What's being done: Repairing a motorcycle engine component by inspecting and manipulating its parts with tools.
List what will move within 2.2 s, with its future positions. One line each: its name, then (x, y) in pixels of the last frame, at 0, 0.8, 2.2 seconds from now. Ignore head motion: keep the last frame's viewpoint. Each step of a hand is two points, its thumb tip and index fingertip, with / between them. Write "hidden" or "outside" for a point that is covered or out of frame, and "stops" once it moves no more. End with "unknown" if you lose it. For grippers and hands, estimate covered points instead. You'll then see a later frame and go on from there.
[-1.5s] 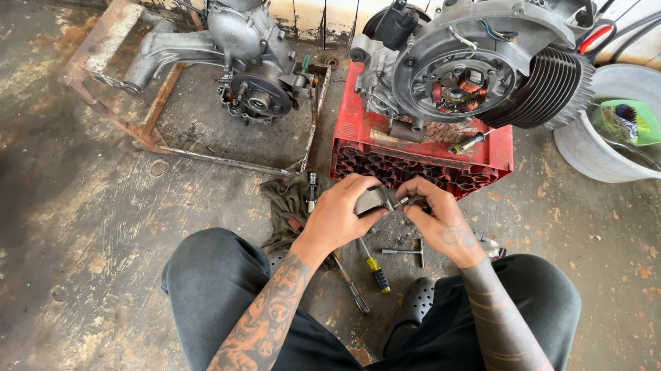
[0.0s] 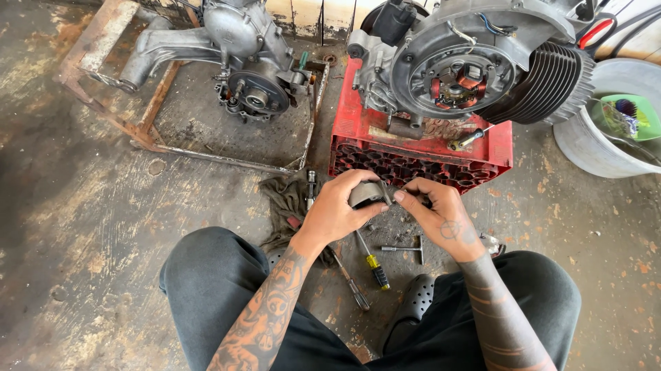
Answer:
round grey metal engine part: (369, 195) (374, 203) (368, 219)
small metal pin: (399, 198) (407, 202) (420, 184)
left hand: (383, 208)/(379, 178) (391, 217)/(387, 186) (383, 226)/(391, 199)
right hand: (398, 190)/(400, 200) (409, 205)/(398, 203) (428, 185)/(421, 175)

